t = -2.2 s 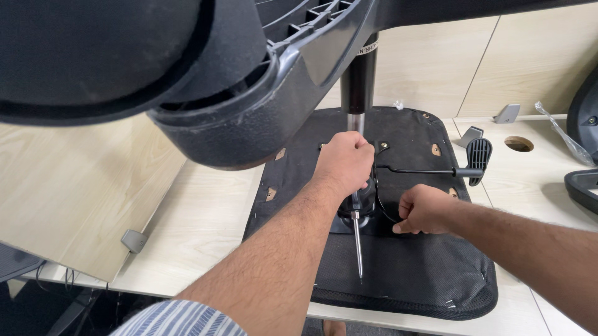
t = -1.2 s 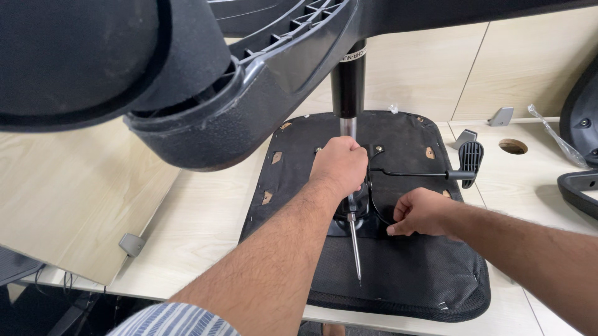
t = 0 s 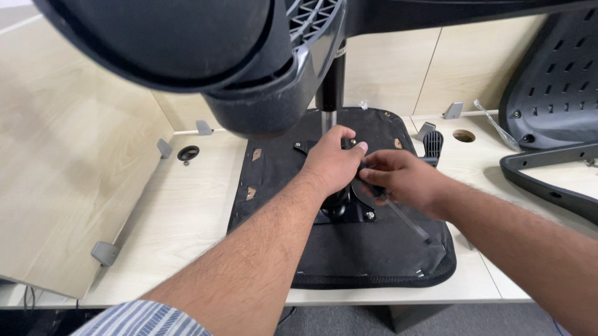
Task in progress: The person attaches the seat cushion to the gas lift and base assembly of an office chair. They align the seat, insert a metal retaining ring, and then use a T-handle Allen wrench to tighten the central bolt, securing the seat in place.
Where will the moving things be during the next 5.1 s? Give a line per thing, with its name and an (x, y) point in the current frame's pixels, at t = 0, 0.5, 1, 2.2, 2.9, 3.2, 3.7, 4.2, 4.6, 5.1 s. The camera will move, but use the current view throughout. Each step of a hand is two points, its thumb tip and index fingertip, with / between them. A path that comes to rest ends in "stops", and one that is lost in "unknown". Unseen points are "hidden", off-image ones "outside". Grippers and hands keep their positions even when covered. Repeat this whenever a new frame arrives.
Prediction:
black-handled screwdriver: (378, 194) (399, 182) (397, 182) (395, 185) (392, 185) (389, 183) (394, 178) stops
left hand: (362, 148)/(351, 137) (357, 210)/(361, 174) (363, 215)/(351, 179) (346, 200)/(348, 181) (345, 201)/(347, 181) (345, 202)/(348, 181) (350, 200)/(348, 182) (400, 202)/(383, 186) (401, 201)/(385, 189) (396, 200)/(386, 185)
right hand: (364, 173)/(358, 173) (405, 179)/(401, 156) (400, 184)/(400, 167) (396, 189)/(394, 171) (392, 191)/(390, 173) (389, 188)/(395, 172) (380, 193)/(406, 179) (392, 182)/(387, 169) (381, 178)/(389, 161) (387, 173)/(398, 159)

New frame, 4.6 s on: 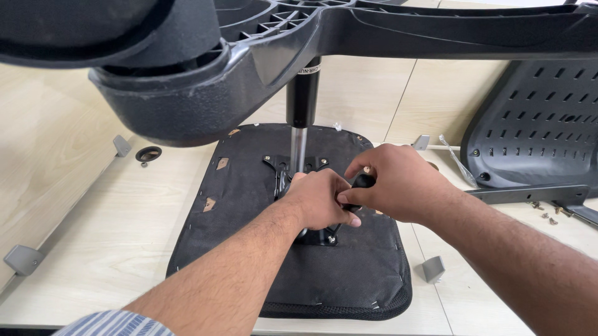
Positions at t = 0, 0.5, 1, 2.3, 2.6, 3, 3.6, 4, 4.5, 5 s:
right hand: (343, 204)/(353, 187) (350, 200)/(362, 186) (359, 200)/(361, 186) (366, 206)/(368, 190) (367, 205)/(369, 190) (367, 204)/(369, 188) (365, 203)/(372, 185) (367, 206)/(370, 194) (350, 193)/(372, 191) (347, 186)/(373, 188)

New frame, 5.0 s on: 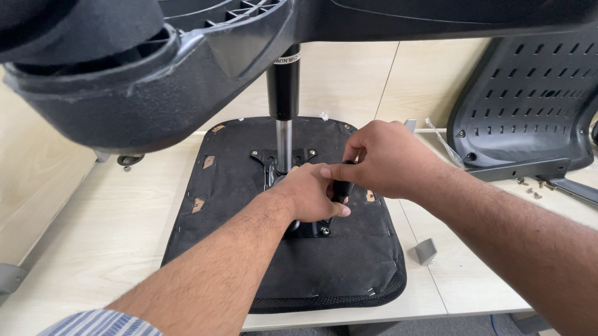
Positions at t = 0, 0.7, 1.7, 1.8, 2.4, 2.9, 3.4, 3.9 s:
left hand: (347, 214)/(337, 205) (345, 212)/(337, 196) (332, 214)/(335, 199) stops
right hand: (332, 178)/(358, 177) (344, 182)/(360, 167) (343, 182)/(367, 174) (342, 182)/(367, 174) (345, 184)/(361, 172) (344, 184)/(363, 174) (350, 183)/(344, 160) (357, 186)/(362, 171)

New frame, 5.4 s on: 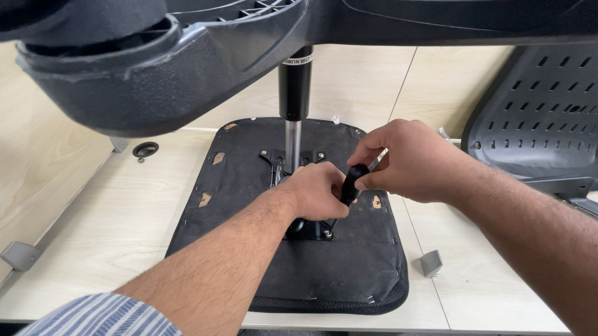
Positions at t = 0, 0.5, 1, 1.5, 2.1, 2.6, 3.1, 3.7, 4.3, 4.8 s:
right hand: (359, 184)/(361, 169) (357, 181)/(351, 164) (346, 187)/(360, 177) (351, 182)/(356, 166) (354, 184)/(359, 168) (359, 186)/(363, 174) (357, 184)/(361, 170) (361, 190)/(358, 170) (348, 187)/(367, 173) (349, 179)/(371, 175)

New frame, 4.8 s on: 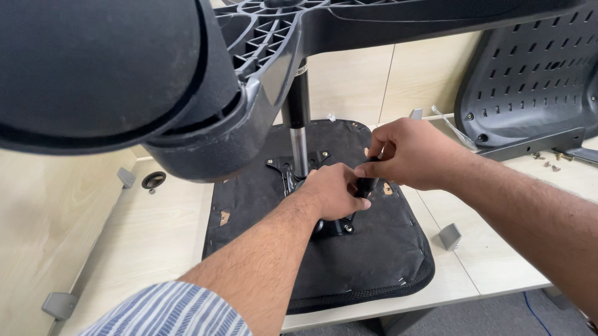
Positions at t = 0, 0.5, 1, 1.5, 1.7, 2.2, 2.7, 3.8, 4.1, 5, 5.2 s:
left hand: (365, 206)/(358, 190) (367, 207)/(357, 193) (369, 209)/(360, 203) (368, 201)/(359, 202) (370, 204)/(360, 198) (366, 205)/(357, 199) (368, 205)/(362, 190) (361, 206)/(362, 200) (362, 208)/(362, 199) (362, 205)/(364, 200) (362, 209)/(358, 206)
right hand: (362, 174)/(381, 166) (367, 179)/(388, 166) (366, 176)/(369, 158) (366, 179)/(363, 163) (362, 179)/(376, 164) (373, 176)/(383, 163) (375, 174)/(376, 161) (364, 180)/(361, 162) (370, 181)/(363, 168) (369, 179)/(362, 165) (367, 187)/(359, 171)

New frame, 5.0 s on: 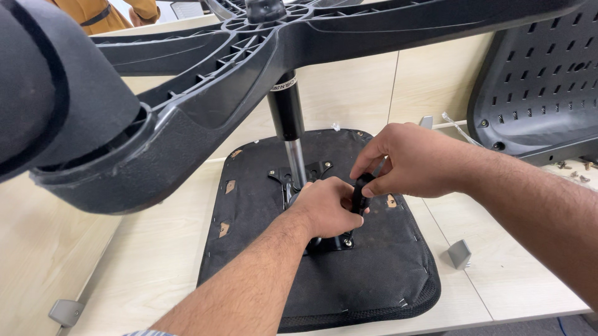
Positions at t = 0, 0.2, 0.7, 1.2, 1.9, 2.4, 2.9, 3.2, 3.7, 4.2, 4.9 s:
left hand: (358, 222)/(361, 215) (358, 225)/(355, 223) (359, 224)/(357, 221) (357, 221)/(358, 216) (361, 224)/(358, 215) (361, 223)/(358, 214) (361, 222)/(357, 206) (364, 223)/(353, 215) (359, 221)/(349, 218) (355, 222)/(351, 215) (359, 222)/(352, 210)
right hand: (361, 196)/(355, 181) (359, 204)/(352, 187) (349, 199)/(362, 181) (352, 194)/(354, 175) (355, 197)/(362, 178) (352, 195)/(357, 175) (355, 188)/(371, 173) (357, 196)/(364, 178) (356, 201)/(354, 186) (353, 197)/(351, 183) (344, 193)/(363, 179)

